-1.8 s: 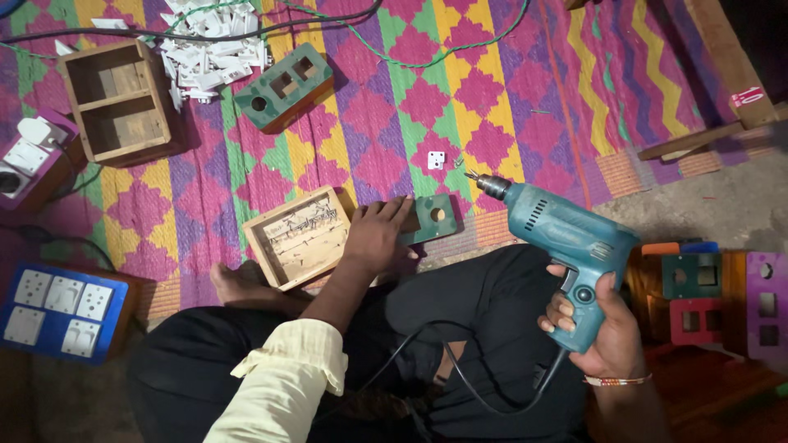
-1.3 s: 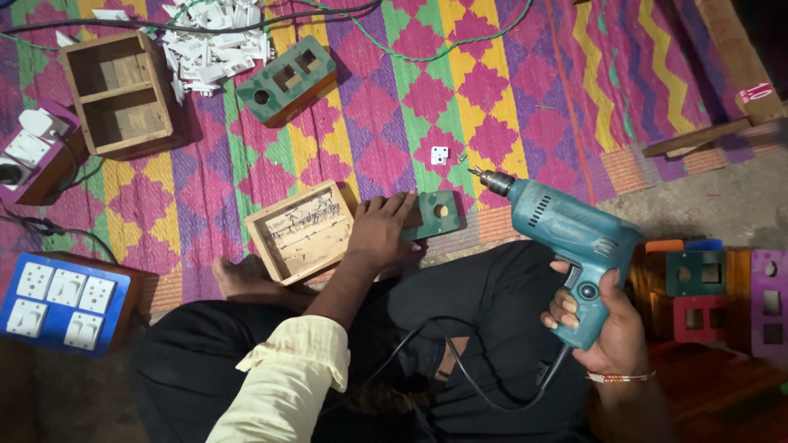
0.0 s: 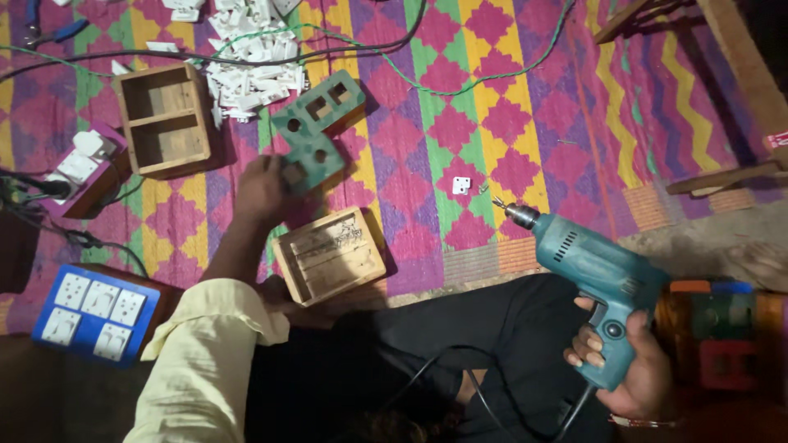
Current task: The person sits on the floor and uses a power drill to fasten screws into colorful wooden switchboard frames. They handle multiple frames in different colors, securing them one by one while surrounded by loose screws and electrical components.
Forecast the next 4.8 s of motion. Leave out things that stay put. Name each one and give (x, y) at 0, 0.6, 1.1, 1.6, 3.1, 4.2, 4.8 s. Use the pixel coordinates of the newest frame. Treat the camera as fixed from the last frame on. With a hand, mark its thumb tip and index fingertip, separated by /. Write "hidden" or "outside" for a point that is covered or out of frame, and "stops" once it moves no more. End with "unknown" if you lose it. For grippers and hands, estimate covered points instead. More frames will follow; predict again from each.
teal power drill: (596, 271) (623, 272) (633, 273) (624, 258) hidden (616, 245) (537, 326)
green-topped wooden switchboard frame: (303, 167) (328, 166) (316, 160) stops
pink-topped wooden switchboard frame: (774, 341) (774, 341) (774, 341) (779, 352) (435, 213) (398, 215) (419, 232)
left hand: (316, 199)/(288, 154) (360, 188)/(318, 151) outside outside (438, 250)/(438, 228) (377, 254)/(381, 233) (404, 269)/(387, 243)
right hand: (646, 315)/(582, 302) (666, 320)/(605, 303) (667, 317)/(624, 303) (725, 332)/(681, 322) unknown

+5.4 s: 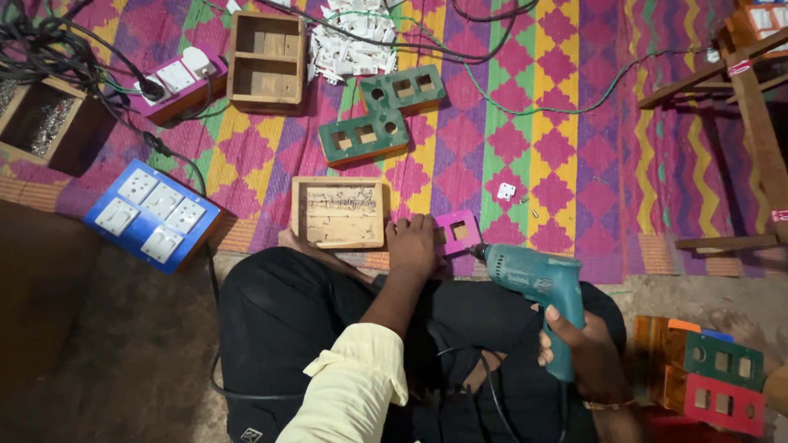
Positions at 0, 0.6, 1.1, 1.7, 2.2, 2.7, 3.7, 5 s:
teal power drill: (537, 278) (534, 277) (507, 258) (516, 259) (523, 260) (522, 262) (531, 262) (521, 235)
pink-topped wooden switchboard frame: (437, 236) (435, 239) (426, 244) (430, 249) (435, 250) (439, 252) (447, 252) (446, 247)
left hand: (445, 257)/(431, 215) (444, 261)/(430, 218) (434, 234)/(422, 220) (435, 234)/(427, 223) (445, 233)/(432, 226) (447, 247)/(435, 229) (455, 250)/(443, 230) (450, 244)/(439, 224)
right hand: (549, 310)/(535, 310) (543, 307)/(535, 314) (508, 294)/(535, 311) (517, 289)/(542, 308) (526, 291)/(547, 308) (528, 295)/(547, 310) (537, 290)/(553, 302) (526, 262)/(535, 274)

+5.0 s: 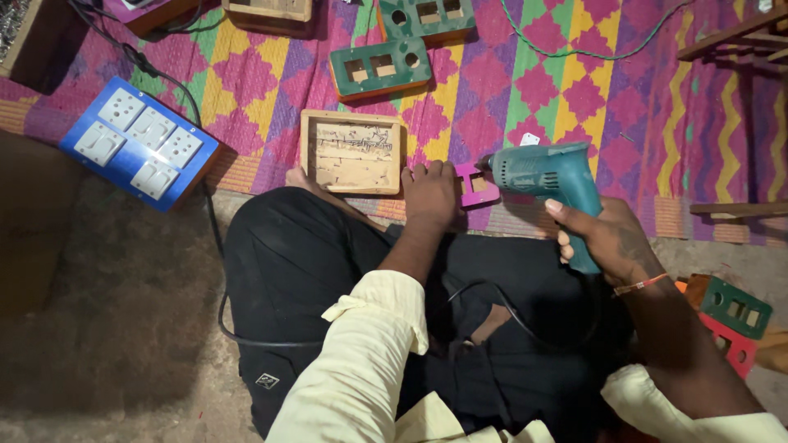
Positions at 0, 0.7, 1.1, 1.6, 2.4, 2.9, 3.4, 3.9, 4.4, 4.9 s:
teal power drill: (549, 175) (545, 170) (542, 156) (546, 154) (550, 156) (550, 155) (554, 161) (558, 159) (596, 174) (636, 246)
pink-topped wooden switchboard frame: (456, 187) (451, 185) (454, 186) (456, 186) (459, 186) (459, 187) (460, 187) (459, 186) (463, 184) (473, 179)
left hand: (460, 184)/(450, 160) (455, 195)/(445, 165) (463, 199)/(450, 162) (463, 180)/(451, 163) (463, 177)/(454, 164) (466, 185)/(455, 162) (463, 183)/(455, 161) (464, 188)/(454, 161) (475, 199)/(458, 161) (497, 159)/(498, 150)
right hand: (551, 206)/(557, 221) (548, 200)/(553, 214) (539, 189)/(558, 210) (545, 187)/(569, 211) (545, 187)/(567, 212) (545, 185)/(564, 207) (558, 188)/(567, 206) (567, 186)/(570, 199) (613, 202)/(592, 209) (666, 288)/(624, 270)

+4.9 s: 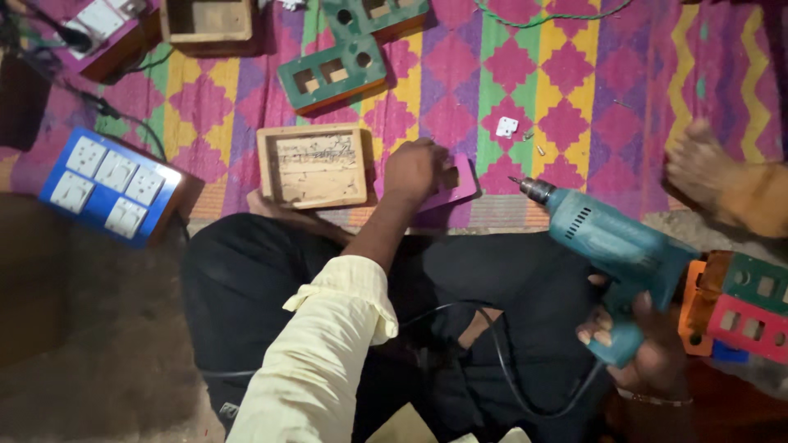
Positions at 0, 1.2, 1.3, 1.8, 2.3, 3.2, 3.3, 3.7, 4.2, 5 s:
teal power drill: (616, 246) (623, 240) (624, 241) (626, 239) (625, 235) (619, 240) (616, 240) (562, 243) (506, 240) (485, 224)
pink-topped wooden switchboard frame: (428, 185) (450, 187) (445, 188) (447, 188) (449, 186) (448, 188) (448, 188) (446, 186) (443, 180) (435, 177)
left hand: (450, 160)/(451, 149) (459, 134)/(471, 136) (481, 156)/(484, 158) (484, 192)/(480, 191) (484, 183)/(480, 181) (363, 152)/(360, 152) (380, 154)/(374, 156) (427, 216)/(413, 180) (411, 186)/(413, 156) (412, 179)/(404, 167)
right hand: (649, 297)/(605, 274) (659, 290)/(604, 273) (659, 290)/(603, 273) (655, 283)/(606, 268) (655, 282)/(607, 267) (641, 282)/(602, 268) (637, 282)/(599, 267) (574, 286)/(559, 273) (518, 281)/(511, 274) (495, 263)/(491, 259)

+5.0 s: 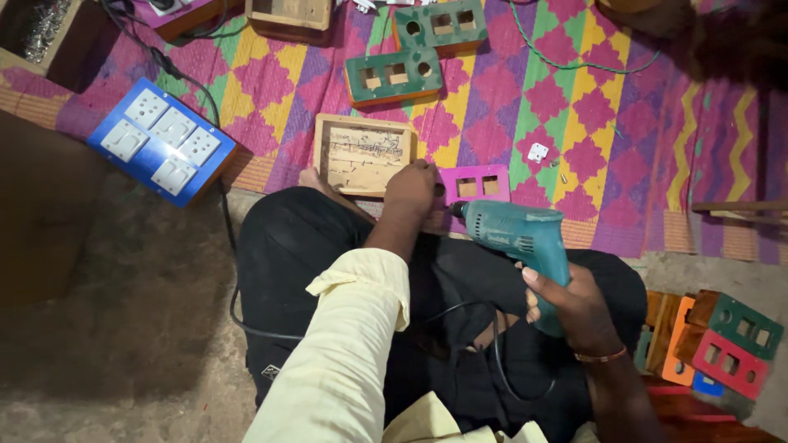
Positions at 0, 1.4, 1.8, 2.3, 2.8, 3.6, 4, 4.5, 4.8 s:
teal power drill: (520, 235) (496, 217) (494, 219) (496, 224) (501, 228) (567, 268) stops
left hand: (442, 185)/(435, 172) (439, 186)/(432, 177) (435, 187)/(428, 177) (436, 191)/(427, 181) (435, 194)/(427, 183) (428, 213)/(430, 184) (442, 214)/(443, 203) (450, 207)/(457, 199) (458, 205)/(460, 201)
right hand: (527, 274)/(519, 271) (500, 257)/(522, 273) (498, 258)/(517, 274) (502, 263)/(517, 276) (510, 262)/(518, 268) (591, 304)/(559, 294) (587, 305)/(558, 299) (587, 300)/(559, 295) (588, 299)/(560, 294)

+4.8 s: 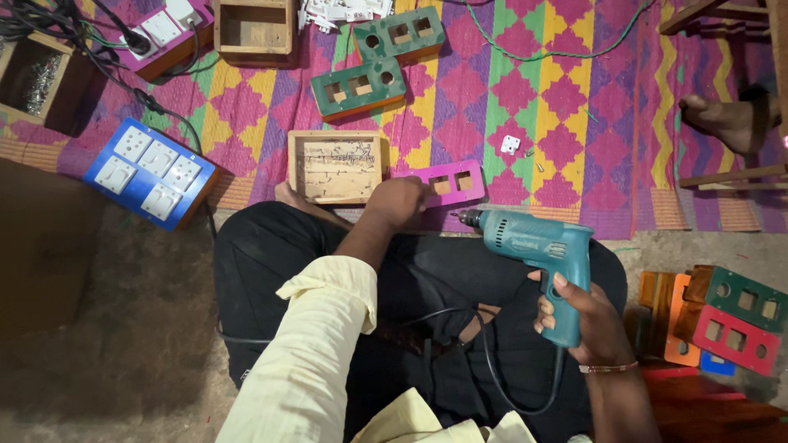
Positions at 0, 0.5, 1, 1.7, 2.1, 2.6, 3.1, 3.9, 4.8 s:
teal power drill: (540, 245) (538, 240) (473, 187) (456, 172) (449, 165) (426, 140) (431, 142) (436, 145) (455, 155)
left hand: (427, 195)/(430, 191) (365, 162)/(362, 165) (405, 177)/(397, 174) (397, 163)/(394, 170) (404, 173)/(391, 169) (398, 171)/(391, 168) (401, 175)/(393, 172) (400, 177)/(392, 172) (408, 182)/(395, 176)
right hand: (560, 275)/(536, 274) (555, 273)/(534, 270) (478, 220)/(475, 219) (464, 205)/(463, 207) (456, 195)/(465, 203) (427, 173)/(460, 189) (433, 176)/(460, 189) (440, 178)/(464, 189) (466, 178)/(472, 187)

